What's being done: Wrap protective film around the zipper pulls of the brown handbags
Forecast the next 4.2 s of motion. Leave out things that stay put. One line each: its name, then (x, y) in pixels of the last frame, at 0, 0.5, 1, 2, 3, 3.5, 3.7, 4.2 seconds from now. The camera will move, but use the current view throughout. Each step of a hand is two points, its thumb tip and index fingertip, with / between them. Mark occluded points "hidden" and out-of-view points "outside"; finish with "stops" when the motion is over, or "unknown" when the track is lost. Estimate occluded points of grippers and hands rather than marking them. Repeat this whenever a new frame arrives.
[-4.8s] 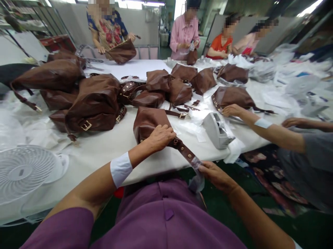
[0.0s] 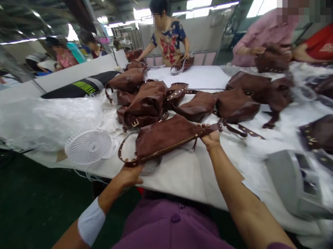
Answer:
brown handbag with studded strap: (166, 137) (158, 134) (161, 136) stops
small piece of clear protective film: hidden hidden (247, 179) (219, 169) (228, 157) (212, 162) stops
left hand: (145, 180)/(149, 167) (176, 150)/(173, 141) (224, 190)/(229, 184) (216, 161)/(214, 162) (197, 140)/(194, 142) stops
right hand: (209, 125)/(209, 128) (216, 154)/(214, 153) (256, 181)/(257, 179) (228, 169)/(230, 166) (220, 146)/(226, 147) (201, 151)/(207, 153) stops

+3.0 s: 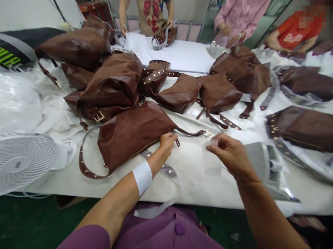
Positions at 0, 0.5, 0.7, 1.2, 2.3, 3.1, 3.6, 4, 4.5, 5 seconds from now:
small piece of clear protective film: (211, 155) (193, 157) (191, 157) (191, 157) (190, 154) (189, 151) (186, 146) (190, 153) (193, 158) (190, 156)
left hand: (179, 135)/(175, 138) (178, 136)/(176, 138) (178, 136)/(176, 138) (178, 135)/(176, 137) (179, 139)/(175, 141) (177, 138)/(177, 139) (180, 141)/(178, 142) (177, 138)/(176, 140) (179, 129)/(178, 132) (179, 132)/(179, 134)
right hand: (204, 146)/(211, 147) (183, 149)/(189, 150) (182, 148)/(188, 149) (182, 148)/(188, 149) (181, 145)/(186, 148) (186, 138)/(187, 141) (185, 138)/(187, 138) (187, 144)/(190, 146) (190, 147)/(194, 149) (186, 145)/(189, 147)

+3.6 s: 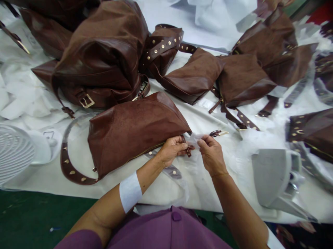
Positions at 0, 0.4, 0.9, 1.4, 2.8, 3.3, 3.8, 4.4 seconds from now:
brown handbag with studded strap: (136, 131) (136, 131) (132, 123) (132, 123) (132, 123) (132, 122) (133, 123) (135, 127)
small piece of clear protective film: (195, 147) (198, 155) (202, 162) (199, 159) (195, 158) (195, 157) (194, 158) (190, 151)
left hand: (192, 145)/(188, 144) (189, 141)/(187, 142) (194, 131)/(190, 133) (193, 134)/(192, 135) (191, 134)/(190, 135) (190, 134)/(189, 133) (190, 133)/(189, 134) (188, 137)/(187, 139)
right hand: (198, 141)/(199, 139) (199, 147)/(202, 150) (202, 151)/(206, 155) (198, 150)/(201, 152) (195, 148)/(197, 150) (195, 149)/(197, 152) (194, 148)/(197, 150) (189, 143)/(189, 148)

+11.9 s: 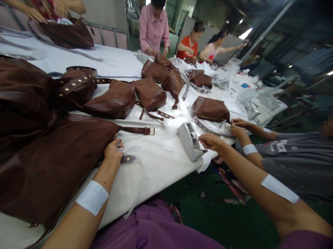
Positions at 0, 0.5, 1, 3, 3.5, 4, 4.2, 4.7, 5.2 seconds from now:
brown handbag with studded strap: (60, 163) (64, 160) (67, 158) (75, 162) (74, 162) (73, 162) (75, 163) (73, 163) (79, 161)
small piece of clear protective film: (122, 149) (124, 149) (125, 150) (125, 160) (129, 160) (128, 161) (128, 161) (125, 161) (128, 152)
strip of clear tape: (200, 140) (206, 151) (205, 152) (120, 149) (125, 150) (125, 152) hidden hidden hidden
right hand: (197, 140)/(200, 140) (208, 152)/(210, 153) (203, 158)/(209, 161) (120, 151)/(124, 151) (124, 150)/(125, 149) (124, 149)/(125, 149) (127, 147)/(128, 146) (117, 151)/(121, 152) (123, 148)/(126, 150)

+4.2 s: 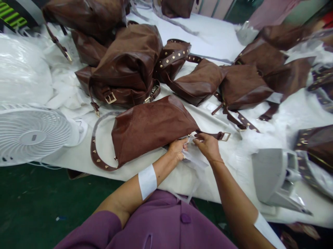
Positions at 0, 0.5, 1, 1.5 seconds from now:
small piece of clear protective film: (191, 151) (190, 152) (197, 145) (198, 144)
right hand: (195, 138)/(194, 137) (188, 138)/(190, 141) (193, 137)/(194, 141) (194, 136)/(197, 141)

